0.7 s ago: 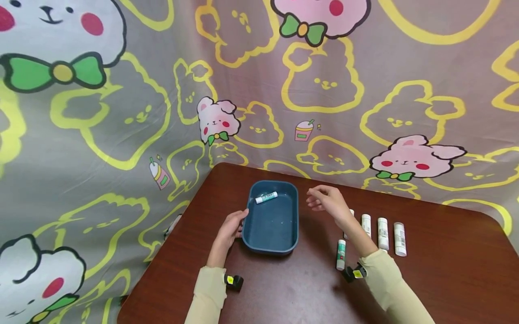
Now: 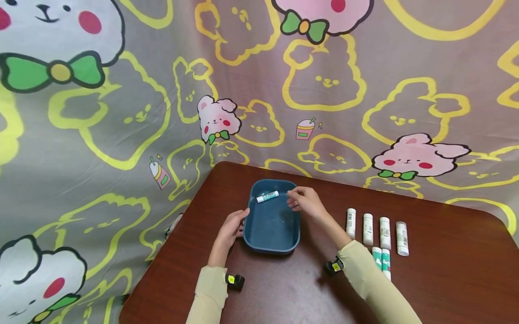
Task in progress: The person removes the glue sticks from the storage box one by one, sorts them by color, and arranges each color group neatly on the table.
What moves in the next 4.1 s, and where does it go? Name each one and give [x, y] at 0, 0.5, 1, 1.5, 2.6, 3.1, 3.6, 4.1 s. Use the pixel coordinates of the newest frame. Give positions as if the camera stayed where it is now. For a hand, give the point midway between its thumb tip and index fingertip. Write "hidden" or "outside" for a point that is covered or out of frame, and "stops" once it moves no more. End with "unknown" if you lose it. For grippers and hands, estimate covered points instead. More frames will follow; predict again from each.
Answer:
green and white glue stick: [268, 196] [268, 196] [268, 196] [267, 196] [269, 192] [274, 193] [284, 199] [301, 198]
right hand: [288, 194] [278, 196] [270, 196] [270, 193] [271, 188] [275, 189] [284, 194] [301, 193]

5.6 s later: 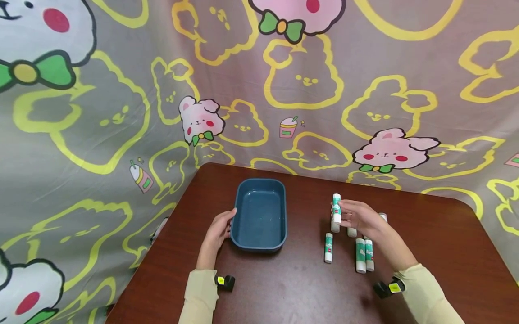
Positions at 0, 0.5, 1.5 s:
green and white glue stick: [337, 209] [354, 215] [387, 247]
right hand: [336, 203] [356, 211] [385, 241]

